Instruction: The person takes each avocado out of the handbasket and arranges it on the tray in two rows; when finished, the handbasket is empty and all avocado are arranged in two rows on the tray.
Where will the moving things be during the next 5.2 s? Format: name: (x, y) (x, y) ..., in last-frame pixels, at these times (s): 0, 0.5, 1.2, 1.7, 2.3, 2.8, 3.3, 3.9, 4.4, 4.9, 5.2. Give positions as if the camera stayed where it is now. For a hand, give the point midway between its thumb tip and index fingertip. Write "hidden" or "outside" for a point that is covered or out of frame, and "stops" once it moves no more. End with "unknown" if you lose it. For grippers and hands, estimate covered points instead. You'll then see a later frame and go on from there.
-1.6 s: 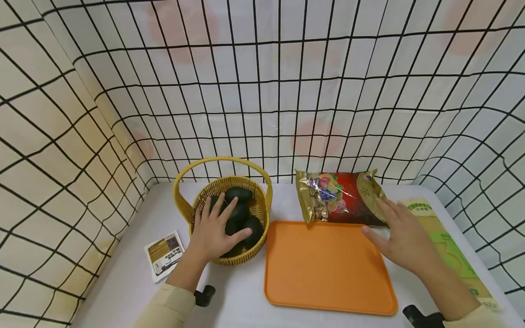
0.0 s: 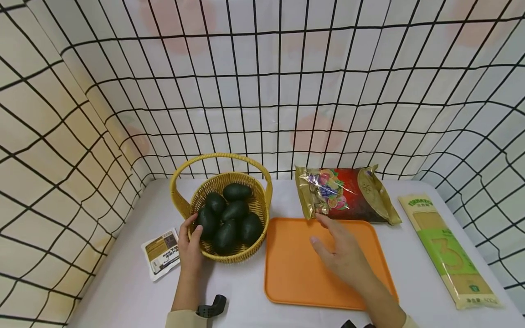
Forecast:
dark green avocado: (225, 236) (225, 236) (225, 236) (225, 236) (224, 238) (225, 239) (224, 239) (222, 232) (228, 225) (243, 225) (253, 221)
right hand: (316, 224) (282, 229) (239, 225) (224, 228) (221, 238) (223, 242) (222, 240) (221, 231) (226, 224) (240, 222) (253, 220)

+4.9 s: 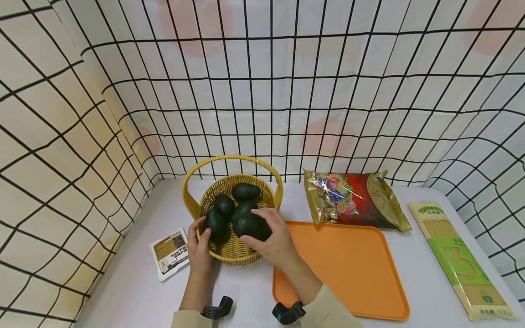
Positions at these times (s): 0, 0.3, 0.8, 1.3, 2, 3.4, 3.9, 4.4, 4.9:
dark green avocado: (253, 227) (263, 224) (295, 223) (298, 222) (290, 228) stops
right hand: (250, 224) (263, 222) (292, 218) (299, 214) (292, 223) stops

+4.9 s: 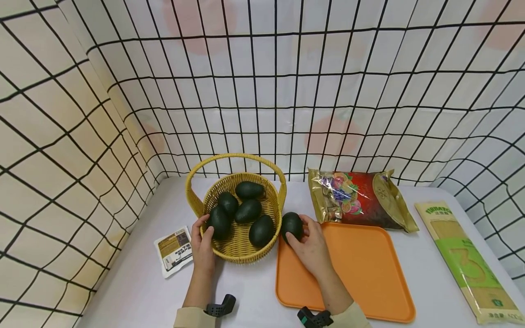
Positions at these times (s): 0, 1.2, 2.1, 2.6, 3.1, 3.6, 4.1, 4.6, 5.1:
right hand: (297, 224) (300, 226) (300, 224) (298, 219) (249, 222) (227, 222) (224, 220) stops

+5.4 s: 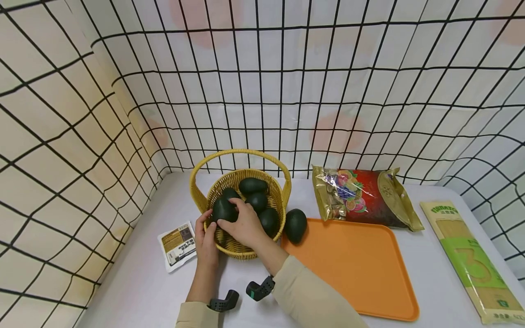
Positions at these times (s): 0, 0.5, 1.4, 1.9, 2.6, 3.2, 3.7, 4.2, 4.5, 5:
dark green avocado: (225, 211) (232, 205) (268, 216) (302, 222) (342, 232) stops
right hand: (229, 209) (235, 202) (273, 213) (307, 218) (344, 228) (347, 227) (348, 227) (356, 223) (360, 217) (335, 220)

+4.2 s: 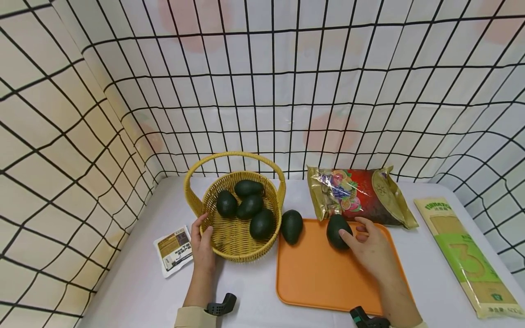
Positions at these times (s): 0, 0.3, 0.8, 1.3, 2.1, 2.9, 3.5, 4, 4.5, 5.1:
dark green avocado: (249, 207) (249, 207) (249, 207) (249, 207) (249, 207) (245, 208) (237, 217) (234, 216) (234, 205) (241, 209)
right hand: (351, 222) (354, 216) (330, 219) (287, 218) (243, 208) (242, 204) (238, 217) (237, 216) (235, 205) (241, 207)

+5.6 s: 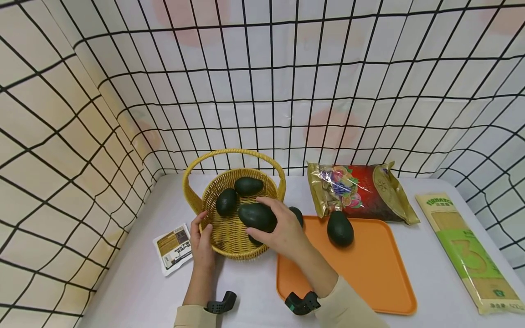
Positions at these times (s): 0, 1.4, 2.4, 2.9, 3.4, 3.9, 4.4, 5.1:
dark green avocado: (258, 217) (351, 218) (389, 232) stops
right hand: (255, 214) (347, 210) (389, 229) (388, 229) (388, 227) (388, 226) (394, 221) (339, 220)

